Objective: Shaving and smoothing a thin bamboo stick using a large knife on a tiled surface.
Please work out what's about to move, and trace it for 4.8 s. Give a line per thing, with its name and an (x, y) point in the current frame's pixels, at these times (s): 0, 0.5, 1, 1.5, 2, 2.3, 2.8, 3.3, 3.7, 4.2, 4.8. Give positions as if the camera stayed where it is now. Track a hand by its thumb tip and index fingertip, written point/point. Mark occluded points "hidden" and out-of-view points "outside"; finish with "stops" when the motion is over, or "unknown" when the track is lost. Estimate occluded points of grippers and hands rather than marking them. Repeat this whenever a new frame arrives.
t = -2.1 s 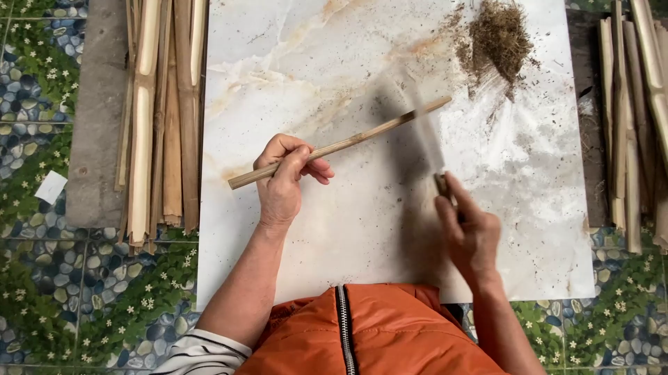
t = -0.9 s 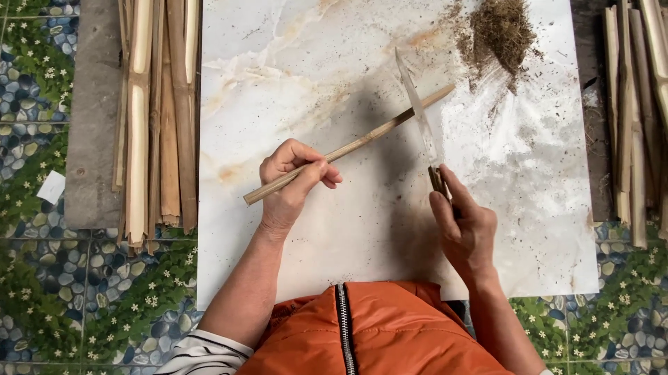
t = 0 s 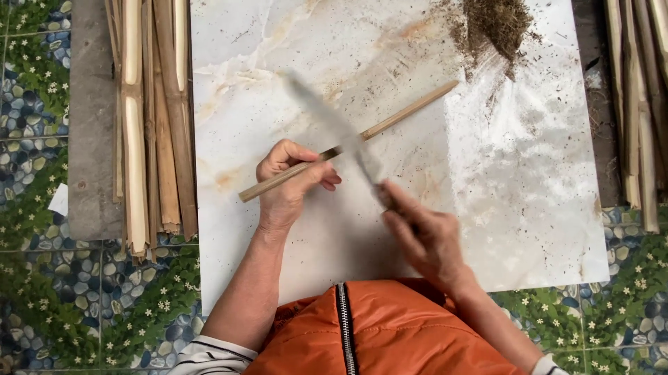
thin bamboo stick: (352, 142) (362, 148) (363, 135) (359, 141) (351, 129) (347, 123) (363, 140) (357, 125) (369, 123) (356, 127) (362, 130)
large steel knife: (350, 144) (336, 165) (346, 157) (373, 125) (359, 139) (339, 166) (397, 103) (350, 146) (372, 126) (349, 143) (347, 154)
left hand: (330, 166)/(317, 162) (319, 163)/(328, 154) (335, 174)/(341, 167) (337, 184)/(344, 173) (328, 185)/(338, 162) (320, 185)/(329, 173) (338, 198)/(343, 171) (336, 196)/(337, 163) (338, 200)/(339, 168) (336, 201)/(335, 165) (340, 202)/(340, 167)
right hand: (390, 220)/(391, 188) (387, 231)/(383, 196) (397, 222)/(392, 192) (407, 188)/(411, 158) (409, 201)/(406, 169) (398, 221)/(388, 192) (422, 175)/(429, 148) (403, 206)/(399, 176) (417, 201)/(416, 169) (398, 202)/(394, 172) (402, 220)/(395, 191)

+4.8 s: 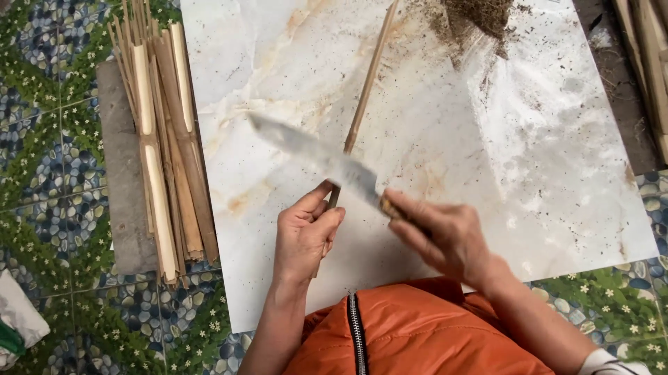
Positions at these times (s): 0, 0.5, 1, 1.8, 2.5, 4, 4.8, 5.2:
large steel knife: (336, 167) (352, 140) (336, 153) (348, 150) (332, 158) (343, 169) (345, 163) (359, 139)
left hand: (339, 213)/(336, 179) (346, 218)/(344, 184) (341, 217)/(336, 182) (344, 218)/(339, 183) (337, 211)/(332, 178) (334, 205)/(340, 178) (332, 205)/(340, 180) (338, 210)/(348, 185)
right hand: (399, 223)/(389, 195) (410, 201)/(401, 168) (390, 205)/(383, 176) (405, 211)/(398, 182) (386, 211)/(379, 182) (399, 226)/(391, 194) (405, 225)/(400, 196) (413, 211)/(409, 180)

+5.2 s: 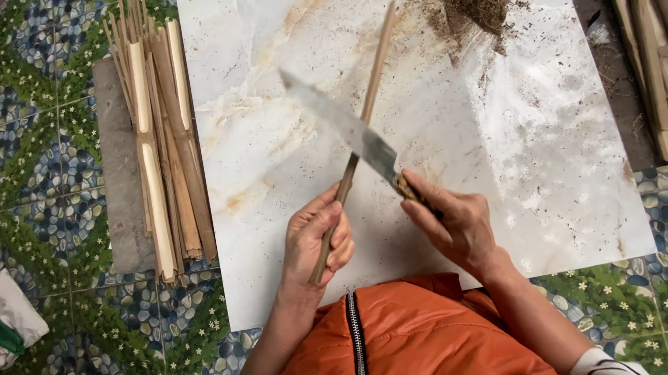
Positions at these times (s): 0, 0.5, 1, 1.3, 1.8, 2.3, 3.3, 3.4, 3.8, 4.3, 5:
thin bamboo stick: (359, 143) (348, 142) (348, 135) (355, 144) (349, 141) (352, 143) (353, 143) (347, 143) (351, 143) (342, 143) (343, 144)
large steel knife: (357, 135) (347, 147) (349, 158) (362, 126) (356, 143) (357, 140) (354, 143) (344, 167) (350, 145) (335, 158) (342, 151)
right hand: (412, 208)/(407, 177) (402, 210)/(397, 181) (407, 227)/(401, 197) (408, 197)/(407, 167) (410, 216)/(406, 188) (411, 213)/(406, 182) (412, 218)/(408, 187) (404, 233)/(397, 204) (411, 222)/(404, 191) (397, 219)/(390, 190) (400, 218)/(396, 187)

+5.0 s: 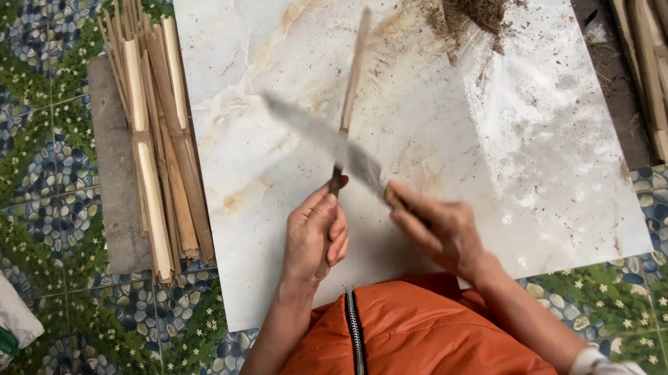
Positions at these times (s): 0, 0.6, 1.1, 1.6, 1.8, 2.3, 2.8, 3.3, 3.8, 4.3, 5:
thin bamboo stick: (341, 144) (341, 147) (363, 160) (336, 146) (356, 155) (348, 151) (345, 147) (339, 144) (339, 143) (343, 144) (335, 149)
large steel knife: (340, 151) (329, 155) (361, 116) (337, 173) (359, 130) (349, 148) (345, 161) (339, 173) (342, 170) (347, 164) (327, 155)
left hand: (333, 197)/(349, 178) (333, 200)/(346, 179) (350, 214)/(362, 193) (327, 202)/(340, 185) (341, 206)/(360, 190) (335, 201)/(348, 175) (331, 199)/(345, 175) (328, 197)/(342, 176) (327, 197)/(340, 174) (330, 199)/(344, 176) (328, 199)/(338, 175)
right hand: (399, 218)/(394, 187) (385, 212)/(380, 184) (400, 182)/(401, 153) (398, 232)/(390, 201) (407, 201)/(405, 171) (401, 214)/(397, 184) (401, 225)/(396, 195) (400, 235)/(393, 205) (403, 233)/(395, 204) (407, 229)/(401, 198) (381, 208)/(376, 181)

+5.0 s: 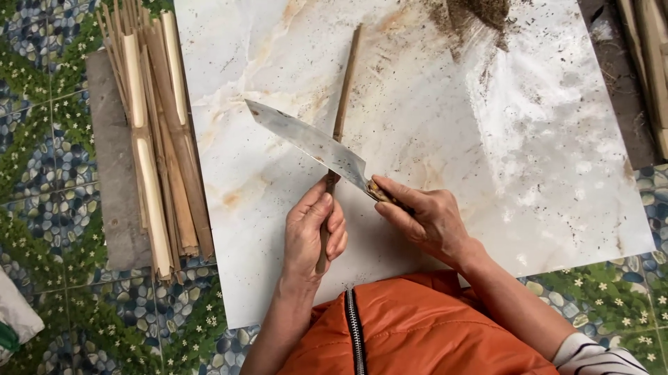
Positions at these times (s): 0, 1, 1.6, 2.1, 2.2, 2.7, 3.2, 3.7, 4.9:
thin bamboo stick: (336, 146) (339, 145) (329, 138) (334, 137) (332, 135) (339, 136) (324, 135) (346, 151) (333, 136)
large steel knife: (328, 152) (341, 152) (344, 163) (344, 145) (339, 171) (347, 113) (327, 165) (336, 133) (330, 179)
left hand: (329, 197)/(339, 172) (331, 196)/(343, 172) (325, 191)/(334, 161) (329, 195)/(341, 164) (326, 194)/(340, 169) (329, 195)/(343, 166) (323, 191)/(332, 165) (338, 200)/(345, 172) (328, 196)/(345, 187)
right hand: (382, 206)/(377, 178) (396, 209)/(392, 183) (402, 216)/(395, 190) (403, 213)/(400, 181) (402, 230)/(394, 202) (405, 187)/(403, 157) (387, 213)/(381, 185) (388, 188)/(384, 163) (397, 230)/(386, 200)

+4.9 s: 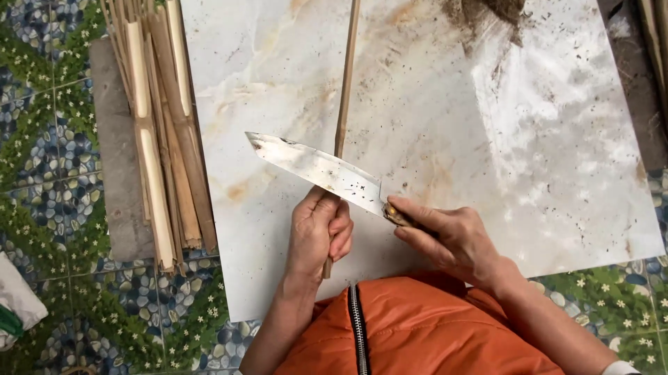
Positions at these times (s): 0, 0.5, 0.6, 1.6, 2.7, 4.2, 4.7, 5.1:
thin bamboo stick: (340, 133) (332, 135) (330, 134) (346, 143) (350, 138) (346, 141) (355, 137) (377, 150)
large steel knife: (336, 177) (319, 154) (317, 153) (350, 168) (355, 163) (354, 179) (361, 166) (379, 127)
left hand: (334, 194)/(351, 186) (331, 192)/(341, 168) (330, 193)/(338, 167) (336, 197)/(351, 173) (338, 195)/(352, 169) (333, 196)/(347, 174) (336, 199)/(349, 171) (353, 209)/(366, 182)
right hand: (403, 232)/(393, 200) (381, 203)/(372, 175) (379, 203)/(371, 174) (409, 221)/(402, 191) (418, 226)/(412, 193) (418, 234)/(409, 203) (423, 232)/(416, 200) (427, 205)/(426, 172)

